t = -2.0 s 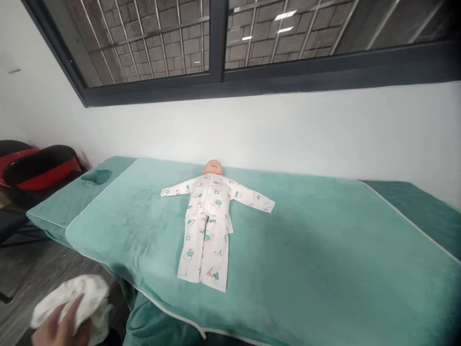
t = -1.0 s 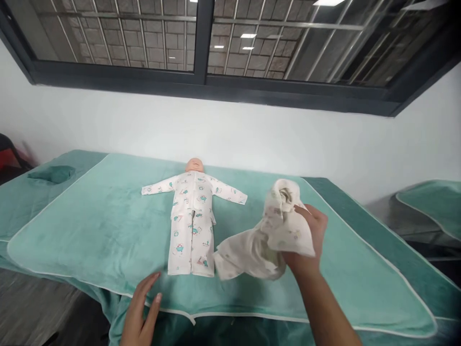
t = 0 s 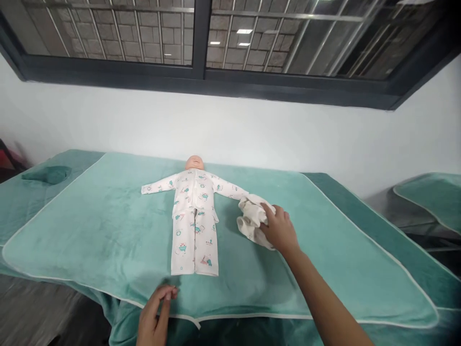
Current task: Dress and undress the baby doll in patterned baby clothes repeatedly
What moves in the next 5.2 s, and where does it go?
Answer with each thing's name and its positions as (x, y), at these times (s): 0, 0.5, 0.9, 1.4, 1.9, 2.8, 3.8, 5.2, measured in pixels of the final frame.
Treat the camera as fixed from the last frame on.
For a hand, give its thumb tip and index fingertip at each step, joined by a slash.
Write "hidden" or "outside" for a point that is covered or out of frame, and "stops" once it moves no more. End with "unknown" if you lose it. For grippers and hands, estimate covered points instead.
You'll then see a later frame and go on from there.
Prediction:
white baby shirt with teal print: (194, 192) (194, 192) (199, 200) (198, 200) (198, 200) (198, 198) (206, 200) (215, 193)
left hand: (169, 292)/(174, 290) (181, 177)/(187, 174) (194, 172)/(201, 170) (196, 175)/(200, 176) (198, 181)/(200, 180) (198, 192)/(201, 194) (185, 176)/(184, 174) (176, 176)/(175, 179)
right hand: (260, 223)/(259, 207) (210, 177)/(210, 176) (199, 171)/(201, 177) (204, 175)/(201, 173) (203, 180)/(202, 181) (201, 186)/(205, 192) (209, 183)/(210, 182) (183, 176)/(184, 177)

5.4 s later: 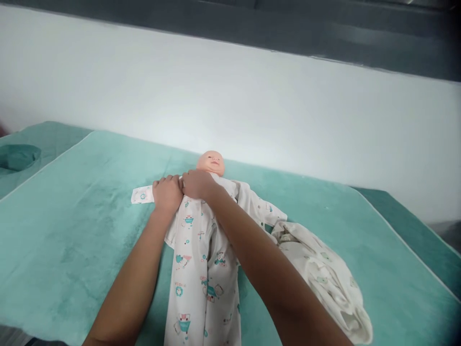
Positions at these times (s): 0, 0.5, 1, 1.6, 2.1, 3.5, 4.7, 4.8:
baby doll: (206, 208) (212, 208) (213, 207) (231, 210) (215, 211) (208, 213) (201, 207) (202, 206)
white baby shirt with teal print: (236, 204) (179, 214) (178, 215) (186, 217) (179, 223) (247, 226) (242, 222) (243, 222)
left hand: (180, 179)/(180, 183) (173, 176)/(174, 182) (173, 176)/(174, 183) (169, 177)/(173, 180) (178, 179)/(181, 177) (247, 202)/(249, 200) (237, 188)/(239, 183) (238, 191)/(236, 185)
right hand: (183, 184)/(185, 183) (193, 189)/(193, 184) (182, 193)/(179, 186) (214, 179)/(207, 178) (191, 188)/(185, 186) (254, 193)/(252, 186) (284, 185)/(280, 186) (286, 186)/(283, 186)

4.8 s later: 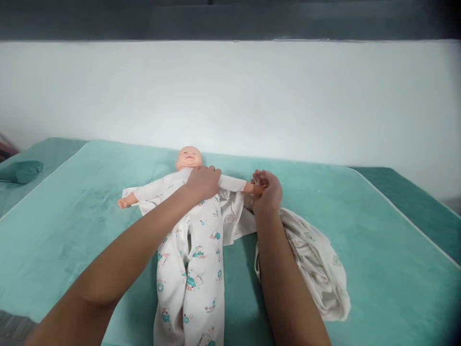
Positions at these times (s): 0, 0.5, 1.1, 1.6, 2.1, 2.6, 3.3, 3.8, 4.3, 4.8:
white baby pants with teal print: (191, 264) (193, 259) (194, 265) (195, 268) (199, 268) (195, 266) (190, 275) (191, 280) (195, 284) (188, 314)
left hand: (218, 184)/(217, 178) (184, 193)/(184, 182) (183, 199)/(177, 208) (171, 240)/(167, 225) (169, 227)/(165, 230) (176, 238)/(168, 227) (171, 293)/(165, 269) outside/(172, 277) (169, 336)/(171, 302) outside/(165, 328)
right hand: (265, 174)/(264, 174) (203, 189)/(205, 180) (199, 198)/(211, 206) (210, 223)/(220, 231) (211, 227)/(218, 231) (205, 246)/(209, 228) (201, 280)/(206, 271) outside/(200, 276) (195, 340)/(204, 304) outside

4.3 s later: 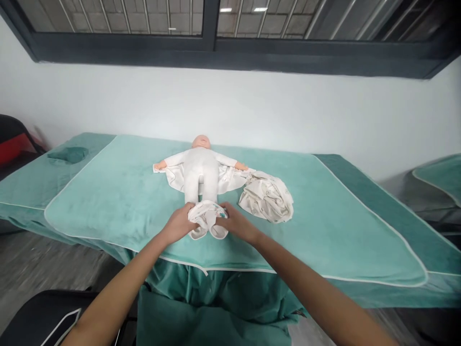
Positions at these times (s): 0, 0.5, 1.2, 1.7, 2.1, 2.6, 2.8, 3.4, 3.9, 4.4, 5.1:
baby doll: (201, 166) (201, 166) (201, 166) (201, 166) (201, 166) (201, 166) (201, 166) (201, 166) (201, 164) (153, 153) (150, 154)
white baby shirt with teal print: (225, 179) (225, 179) (225, 179) (225, 179) (225, 179) (225, 179) (225, 179) (225, 179) (225, 179) (225, 179) (207, 179)
white baby pants with teal print: (207, 219) (204, 229) (206, 221) (210, 217) (208, 223) (200, 210) (193, 197) (176, 220) stops
left hand: (198, 224)/(197, 212) (188, 234)/(196, 218) (192, 209)/(185, 208) (198, 197)/(202, 185) (192, 190)/(176, 191) (201, 162)/(199, 145) (205, 188)/(197, 166) (191, 187)/(196, 178) (195, 167)/(198, 171) (144, 157)/(150, 162) (160, 195)/(172, 193)
right hand: (213, 221)/(216, 213) (214, 234)/(212, 229) (221, 212)/(224, 207) (211, 197)/(212, 185) (241, 198)/(257, 193) (206, 170)/(212, 180) (203, 149)/(200, 152) (213, 155)/(219, 149) (201, 144)/(206, 145) (157, 137)/(160, 136) (210, 160)/(215, 163)

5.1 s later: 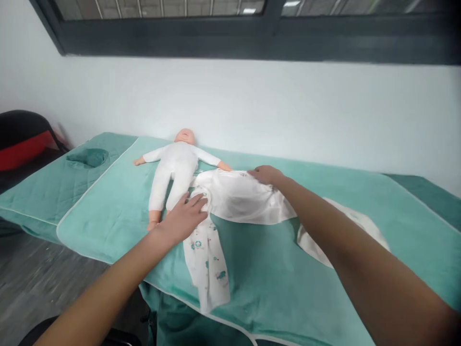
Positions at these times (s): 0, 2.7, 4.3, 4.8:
cream baby shirt with faint print: (346, 231) (346, 231) (361, 193) (289, 192)
cream baby pants with faint print: hidden hidden (350, 235) (340, 230)
left hand: (192, 219)/(207, 218) (175, 332)/(172, 313) (273, 212)/(270, 207) (265, 208)/(255, 192)
right hand: (249, 173)/(254, 176) (285, 244)/(276, 241) (386, 152)/(377, 159) (353, 152)/(339, 166)

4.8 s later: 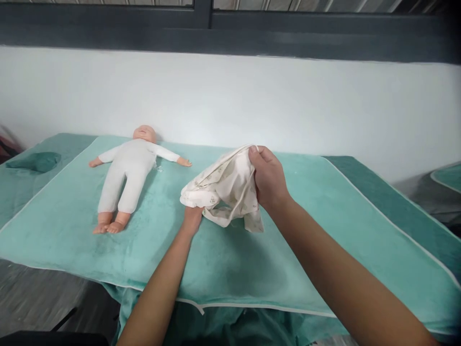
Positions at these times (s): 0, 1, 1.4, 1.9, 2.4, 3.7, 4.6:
cream baby shirt with faint print: (220, 183) (169, 199) (169, 199) (174, 196) (180, 193) (227, 200) (211, 211)
cream baby pants with faint print: (249, 211) (232, 233) (238, 236) (287, 232) (318, 242) (382, 269) (382, 269)
left hand: (209, 198)/(203, 185) (219, 209)/(223, 207) (204, 199)/(209, 199) (173, 227)/(183, 215) (165, 209)/(166, 206) (194, 187)/(200, 179) (175, 189)/(178, 174)
right hand: (252, 144)/(249, 156) (199, 218)/(193, 196) (230, 240)/(228, 227) (310, 229)/(301, 219) (275, 237)/(265, 228) (274, 189)/(255, 180) (254, 188)/(244, 177)

